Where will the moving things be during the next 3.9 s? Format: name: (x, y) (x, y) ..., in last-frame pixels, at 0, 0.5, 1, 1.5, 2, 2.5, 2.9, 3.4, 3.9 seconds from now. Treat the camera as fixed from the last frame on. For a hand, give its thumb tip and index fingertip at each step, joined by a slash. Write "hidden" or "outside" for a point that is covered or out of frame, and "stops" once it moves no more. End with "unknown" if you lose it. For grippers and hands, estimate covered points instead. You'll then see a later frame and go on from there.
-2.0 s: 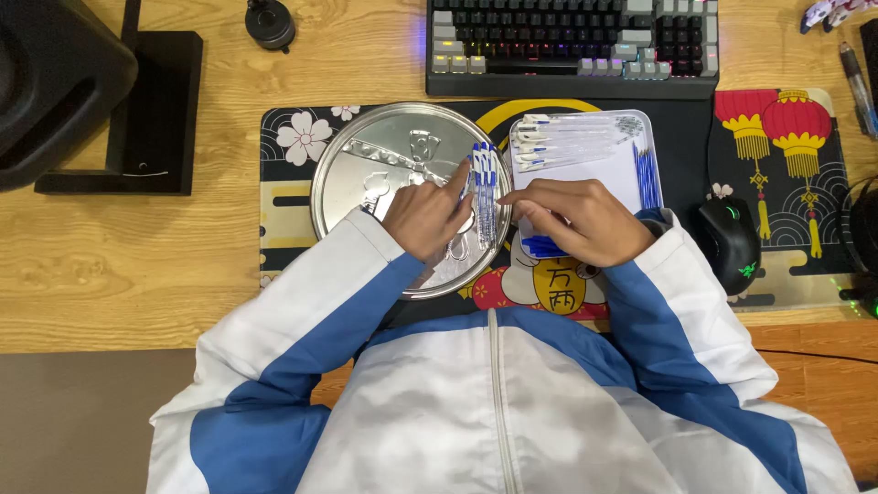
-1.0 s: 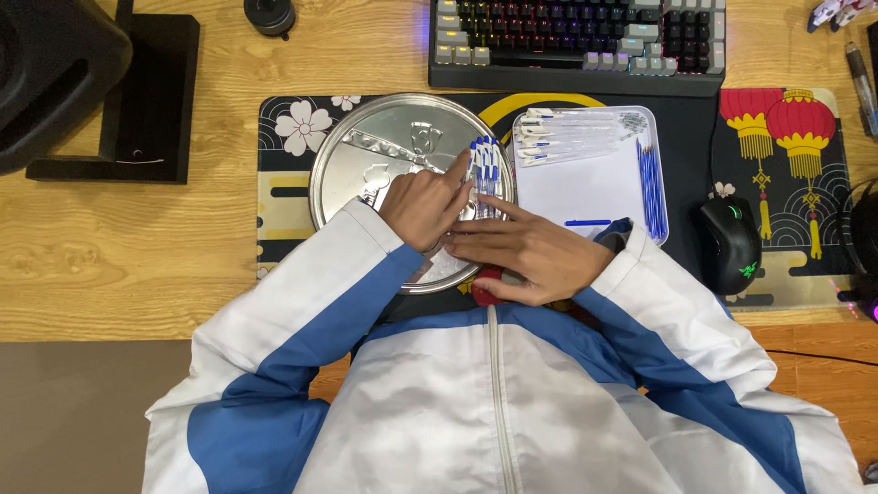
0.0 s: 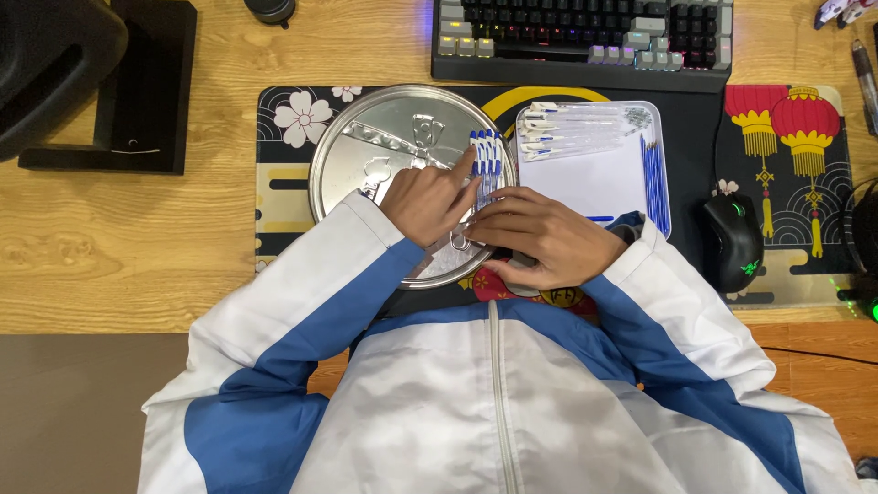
clear pen barrel with white and blue clip: (571, 151) (571, 151) (558, 153) (562, 165) (589, 166) (567, 177) (558, 165) stops
left hand: (475, 186)/(470, 153) (476, 185)/(471, 151) (469, 177)/(480, 148) (467, 177)/(481, 158) (475, 169)/(490, 155) (492, 182)/(510, 165) (492, 176)/(499, 161) stops
right hand: (483, 264)/(468, 239) (563, 162)/(564, 152) (563, 168)/(562, 153) (568, 168)/(567, 160) (580, 161)/(586, 153) (563, 181)/(579, 172) (667, 106)/(663, 112) (639, 135)/(638, 119) (644, 130)/(645, 114)

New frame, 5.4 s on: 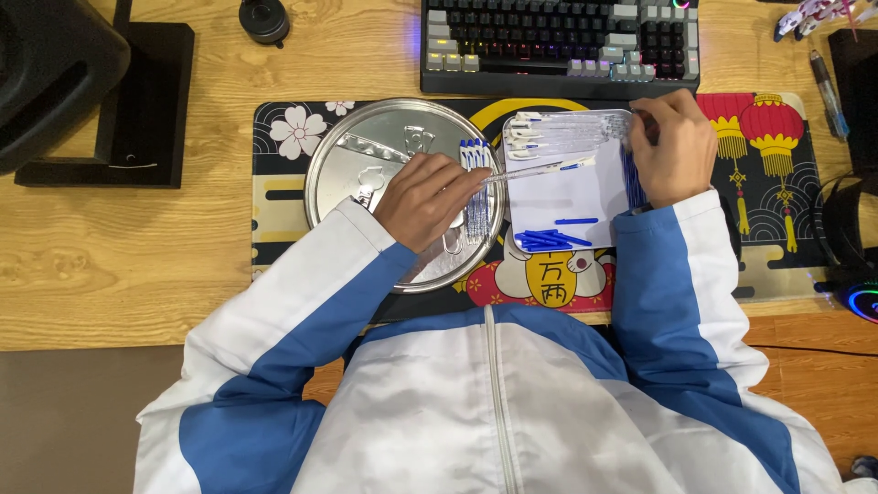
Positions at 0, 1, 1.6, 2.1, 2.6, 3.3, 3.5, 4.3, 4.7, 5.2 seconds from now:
clear pen barrel with white and blue clip: (538, 170) (535, 163) (533, 166) (533, 175) (519, 159) (518, 166) (518, 170) (519, 175) (518, 168) (518, 166)
thin blue ink refill: hidden hidden hidden hidden hidden (629, 178) (616, 181) (629, 181) (636, 145) (654, 170)
right hand: (636, 122)/(635, 109) (603, 140)/(602, 137) (591, 150)/(595, 145) (559, 181)/(560, 162) (540, 226)/(534, 212) (621, 155)/(637, 150) (610, 170)/(624, 169) (623, 164)/(637, 166) (629, 128)/(614, 121) (641, 155)/(628, 133)

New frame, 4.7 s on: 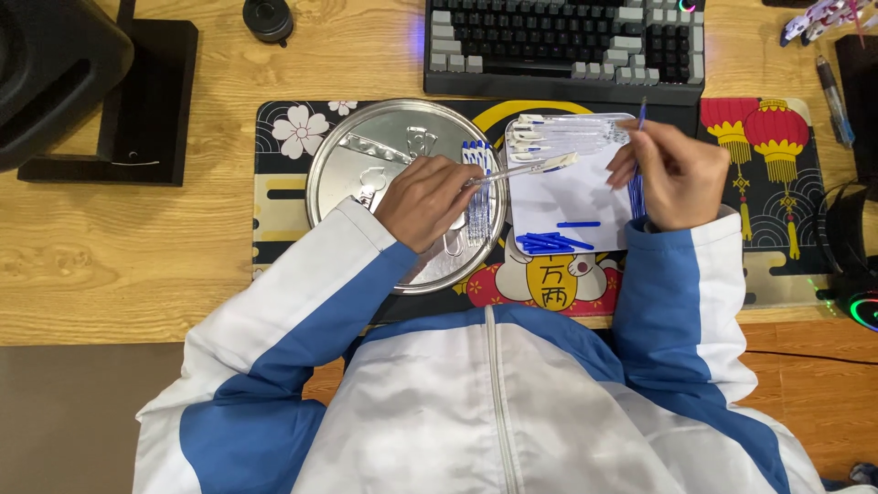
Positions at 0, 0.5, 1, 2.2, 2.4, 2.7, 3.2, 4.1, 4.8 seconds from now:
thin blue ink refill: (639, 148) (657, 174) (661, 151) hidden hidden hidden hidden hidden hidden
blue pen plunger: (578, 224) (578, 224) (578, 224) (570, 226) (570, 217) (567, 216) (611, 175) (627, 173) (621, 175)
right hand: (632, 131)/(617, 124) (644, 159)/(631, 136) (630, 158)/(595, 162) (572, 222)/(565, 192) (574, 227)/(567, 208) (576, 224)/(571, 216) (581, 178)/(585, 166) (597, 174)/(603, 167) (593, 177)/(592, 174)

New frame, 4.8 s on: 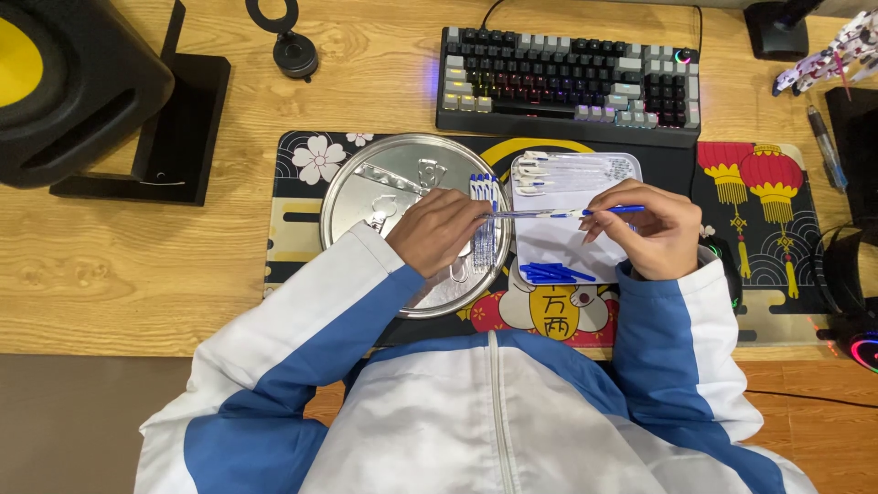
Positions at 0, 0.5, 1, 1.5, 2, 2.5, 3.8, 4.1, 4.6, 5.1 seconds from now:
clear pen barrel with white and blue clip: (532, 214) (535, 222) (536, 222) (537, 241) (538, 248) (538, 241) (533, 244) (531, 239) (534, 234) (521, 239)
blue pen plunger: (620, 210) (618, 218) (619, 222) (613, 259) (591, 267) hidden hidden hidden hidden hidden
left hand: (478, 220)/(490, 209) (485, 229)/(499, 219) (485, 227)/(498, 216) (489, 231)/(501, 222) (490, 233)/(502, 224) (491, 231)/(502, 222) (490, 227)/(496, 219) (489, 225)/(492, 219) (492, 226)/(493, 219) (497, 243)/(508, 217)
right hand: (593, 212)/(593, 209) (590, 225)/(582, 211) (582, 226)/(577, 209) (638, 278)/(563, 247) (593, 269)/(556, 255) (578, 258)/(559, 244) (582, 260)/(546, 243) (576, 250)/(550, 238) (548, 252)/(540, 231) (536, 248)/(524, 230)

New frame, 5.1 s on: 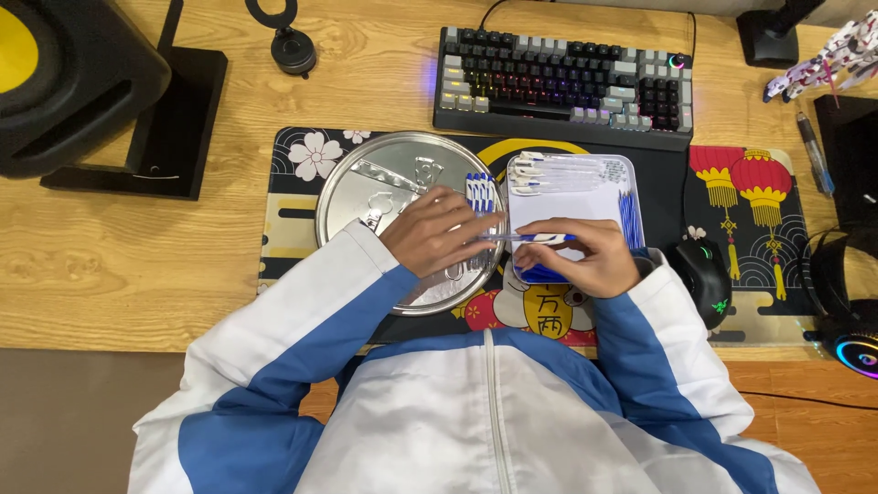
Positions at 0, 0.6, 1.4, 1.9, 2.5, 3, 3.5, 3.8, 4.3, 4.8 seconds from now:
clear pen barrel with white and blue clip: (516, 237) (447, 184) (450, 215) (452, 216) (459, 217) stops
left hand: (492, 241)/(503, 216) (451, 214)/(452, 156) (460, 239)/(455, 191) (456, 230)/(455, 195) (459, 229)/(459, 197) (462, 225)/(460, 192) (462, 225)/(461, 190) (462, 225)/(461, 190) (459, 214)/(476, 180) (460, 219)/(487, 198)
right hand: (530, 246)/(519, 228) (550, 219)/(541, 175) (552, 214)/(528, 200) (543, 218)/(525, 207) (537, 228)/(519, 212) (534, 228)/(520, 216) (540, 223)/(528, 214) (550, 216)/(539, 207) (602, 191)/(601, 183) (596, 198)/(593, 189)

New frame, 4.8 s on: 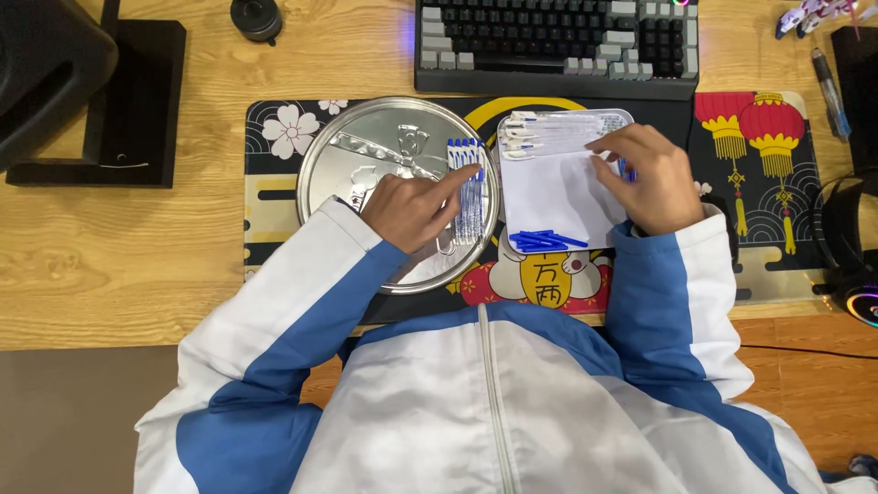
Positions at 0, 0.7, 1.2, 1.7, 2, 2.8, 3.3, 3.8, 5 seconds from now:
clear pen barrel with white clip: (551, 154) (553, 172) (553, 186) (565, 173) (536, 210) (529, 205) (527, 205) (527, 209) (523, 212)
left hand: (450, 191)/(477, 166) (452, 194)/(476, 172) (450, 195)/(477, 173) (456, 190)/(479, 170) (476, 205)/(493, 173) (482, 211)/(495, 193) (483, 203)/(492, 191) (481, 209)/(493, 195) (481, 212)/(493, 197)
right hand: (595, 158)/(592, 149) (564, 180)/(560, 166) (559, 191)/(563, 180) (558, 185)/(563, 171) (524, 216)/(521, 201) (587, 153)/(584, 146) (628, 131)/(634, 115) (621, 146)/(623, 136) (632, 133)/(641, 130)

